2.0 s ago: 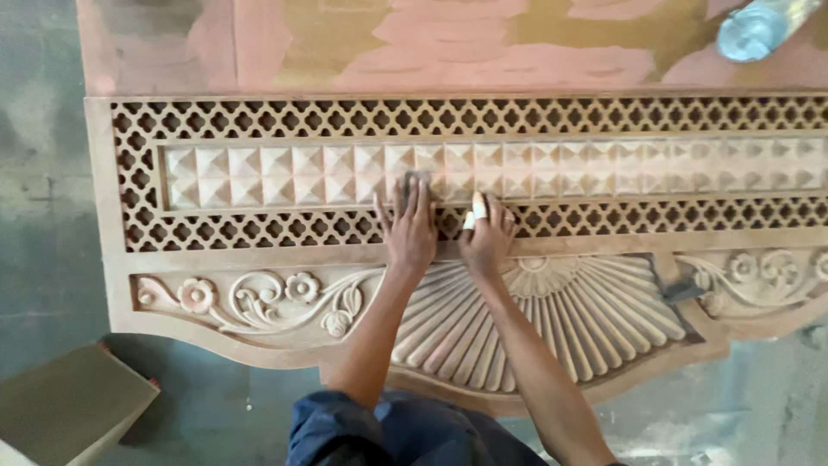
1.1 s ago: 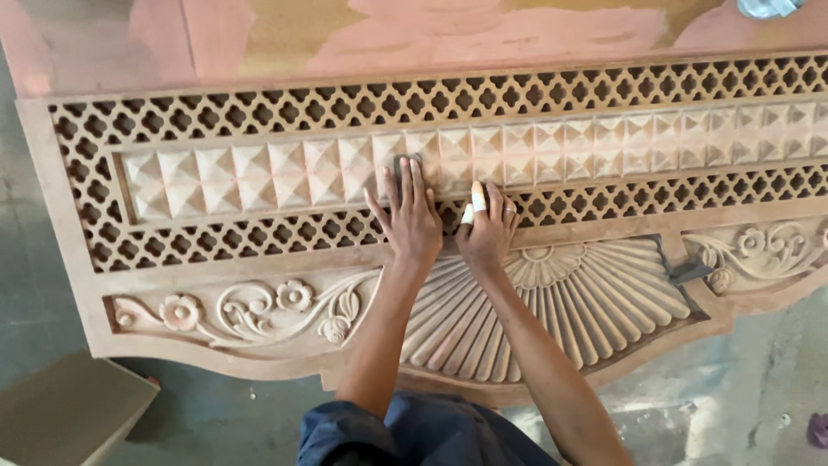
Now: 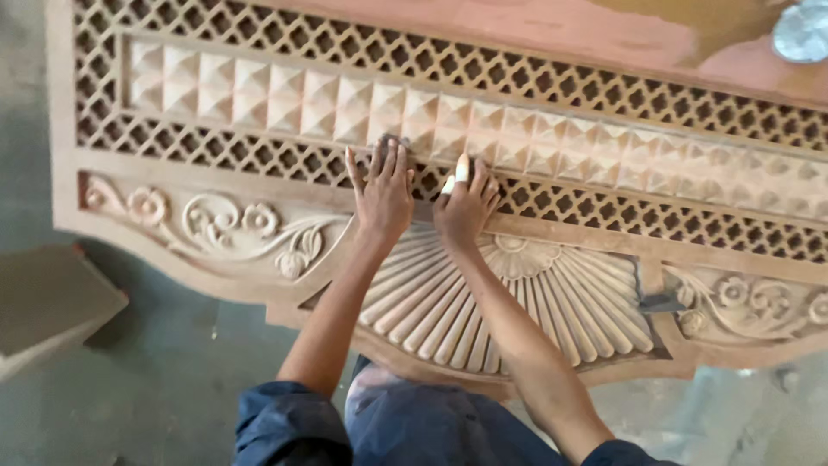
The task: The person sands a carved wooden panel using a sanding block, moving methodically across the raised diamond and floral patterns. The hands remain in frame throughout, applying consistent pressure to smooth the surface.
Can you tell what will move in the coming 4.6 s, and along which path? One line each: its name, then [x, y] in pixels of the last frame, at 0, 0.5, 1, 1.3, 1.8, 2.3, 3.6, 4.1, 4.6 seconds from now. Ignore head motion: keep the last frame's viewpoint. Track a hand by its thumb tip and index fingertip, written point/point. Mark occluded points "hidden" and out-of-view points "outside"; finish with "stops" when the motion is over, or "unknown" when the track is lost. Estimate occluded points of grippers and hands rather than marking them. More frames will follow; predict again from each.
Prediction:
small grey sanding block: [393, 146] [403, 129] [412, 145] [414, 141] [420, 117] [421, 133] [408, 152] [417, 125] [399, 142]
left hand: [411, 167]/[402, 140] [428, 161]/[413, 133] [435, 160]/[423, 128] [437, 156]/[426, 126] [434, 156]/[425, 125] [446, 148]/[427, 118] [390, 187]/[418, 155] [387, 155]/[423, 136] [371, 171]/[407, 149]
right hand: [451, 188]/[468, 154] [488, 180]/[519, 159] [469, 180]/[492, 154] [470, 180]/[493, 154] [469, 180]/[494, 152] [474, 180]/[497, 150] [477, 189]/[502, 154] [476, 192]/[502, 157] [478, 184]/[505, 152]

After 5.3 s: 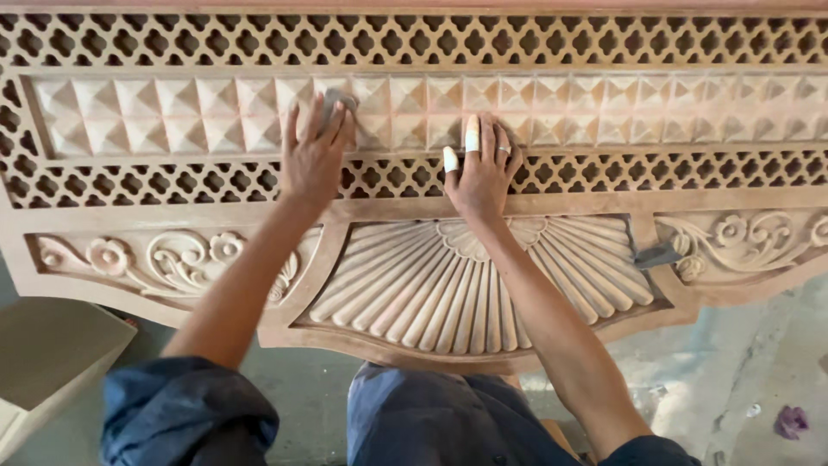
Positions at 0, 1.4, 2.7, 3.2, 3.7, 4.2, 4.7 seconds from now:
small grey sanding block: [338, 107] [418, 112] [418, 136] [419, 166] [440, 103] stops
left hand: [325, 156]/[352, 112] [445, 143]/[433, 104] [437, 160]/[432, 124] [429, 190]/[426, 165] [464, 141]/[450, 103] stops
right hand: [452, 156]/[475, 120] [463, 150]/[489, 114] [468, 149]/[491, 115] [469, 146]/[489, 118] [498, 164]/[529, 131] [489, 156]/[525, 123] [485, 163]/[524, 122]

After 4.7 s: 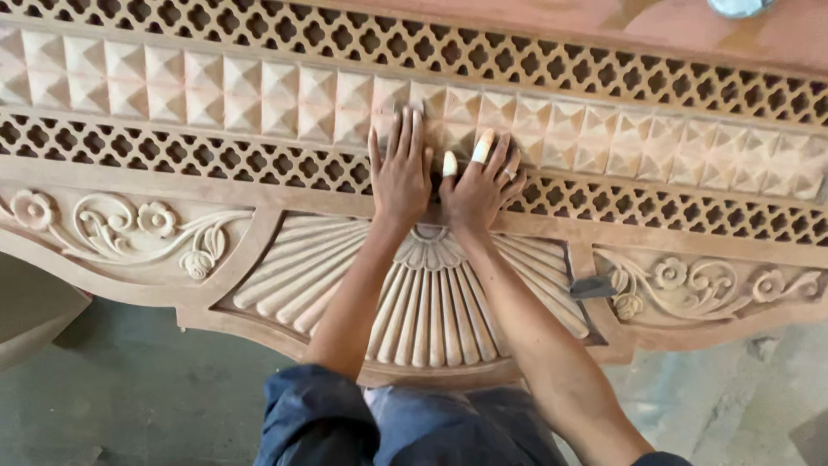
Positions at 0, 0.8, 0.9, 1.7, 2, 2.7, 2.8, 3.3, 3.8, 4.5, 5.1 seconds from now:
small grey sanding block: [408, 114] [403, 111] [399, 102] [400, 99] [408, 96] [418, 109] [417, 103] [416, 106] [411, 151] [403, 127] [407, 138]
left hand: [429, 146]/[415, 110] [424, 143]/[411, 108] [423, 137]/[407, 103] [395, 150]/[407, 121] [400, 140]/[412, 92] [430, 133]/[424, 97] [432, 134]/[425, 97] [418, 151]/[418, 104] [403, 191]/[414, 140] [393, 170]/[417, 123] [410, 171]/[422, 135]
right hand: [451, 175]/[492, 139] [448, 171]/[491, 138] [448, 168]/[491, 137] [451, 161]/[496, 135] [452, 163]/[496, 134] [453, 160]/[499, 132] [452, 163]/[497, 138] [455, 163]/[501, 134] [456, 159]/[499, 132] [468, 168]/[499, 137] [478, 174]/[504, 140]

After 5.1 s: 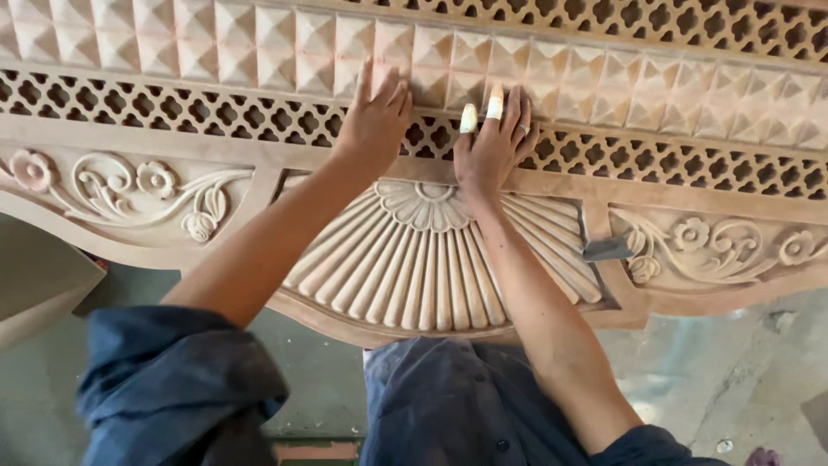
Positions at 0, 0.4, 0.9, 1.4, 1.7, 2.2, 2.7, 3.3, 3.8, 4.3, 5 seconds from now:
small grey sanding block: [392, 88] [376, 41] [408, 83] [414, 25] [411, 36] [410, 44] [419, 52] [431, 55] [425, 97] [406, 65] [415, 35]
left hand: [396, 124]/[408, 84] [364, 90]/[397, 32] [419, 101]/[418, 57] [423, 94]/[424, 37] [417, 98]/[421, 38] [425, 78]/[422, 32] [426, 89]/[436, 35] [434, 98]/[441, 47] [429, 122]/[437, 93] [415, 120]/[427, 68] [415, 75]/[434, 30]
right hand: [471, 127]/[498, 88] [491, 120]/[520, 93] [474, 131]/[508, 93] [471, 128]/[512, 93] [471, 139]/[510, 94] [479, 140]/[503, 82] [470, 100]/[487, 46] [470, 84]/[492, 42] [470, 97]/[484, 42] [471, 100]/[484, 43] [477, 103]/[491, 48]

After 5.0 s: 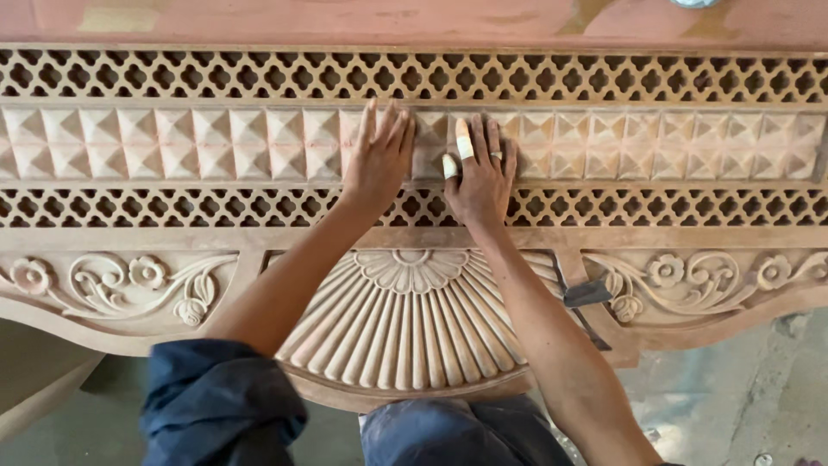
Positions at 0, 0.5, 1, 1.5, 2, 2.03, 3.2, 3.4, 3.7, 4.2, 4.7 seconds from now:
small grey sanding block: [395, 120] [400, 116] [416, 116] [409, 159] [314, 123] [331, 128] [421, 133] [419, 146] [431, 147] [440, 212] [446, 126]
left hand: [398, 154]/[411, 115] [405, 152]/[416, 110] [431, 153]/[421, 113] [421, 189]/[413, 151] [334, 143]/[330, 103] [349, 146]/[348, 112] [432, 174]/[431, 127] [429, 175]/[431, 128] [445, 165]/[440, 144] [418, 215]/[418, 215] [365, 186]/[327, 167]
right hand: [457, 173]/[464, 126] [454, 168]/[465, 123] [452, 157]/[464, 123] [465, 165]/[468, 125] [464, 160]/[472, 129] [463, 161]/[471, 129] [478, 171]/[495, 130] [473, 161]/[493, 121] [471, 160]/[489, 121] [465, 208]/[446, 197] [444, 152]/[443, 149]

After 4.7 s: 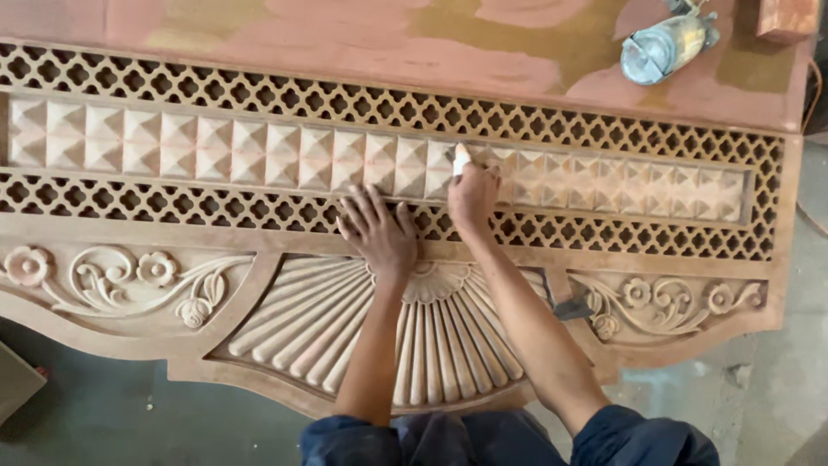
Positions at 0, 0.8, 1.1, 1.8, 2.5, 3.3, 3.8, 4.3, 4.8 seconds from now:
small grey sanding block: [464, 157] [449, 164] [451, 186] [443, 204] [471, 182] [471, 146] [471, 149] [472, 183] [466, 151]
right hand: [462, 178]/[460, 176] [450, 182]/[452, 145] [451, 205]/[454, 170] [447, 207]/[449, 189] [482, 175]/[468, 180] [481, 158]/[475, 162] [490, 154]/[475, 157] [486, 188]/[467, 187] [474, 174]/[476, 177]

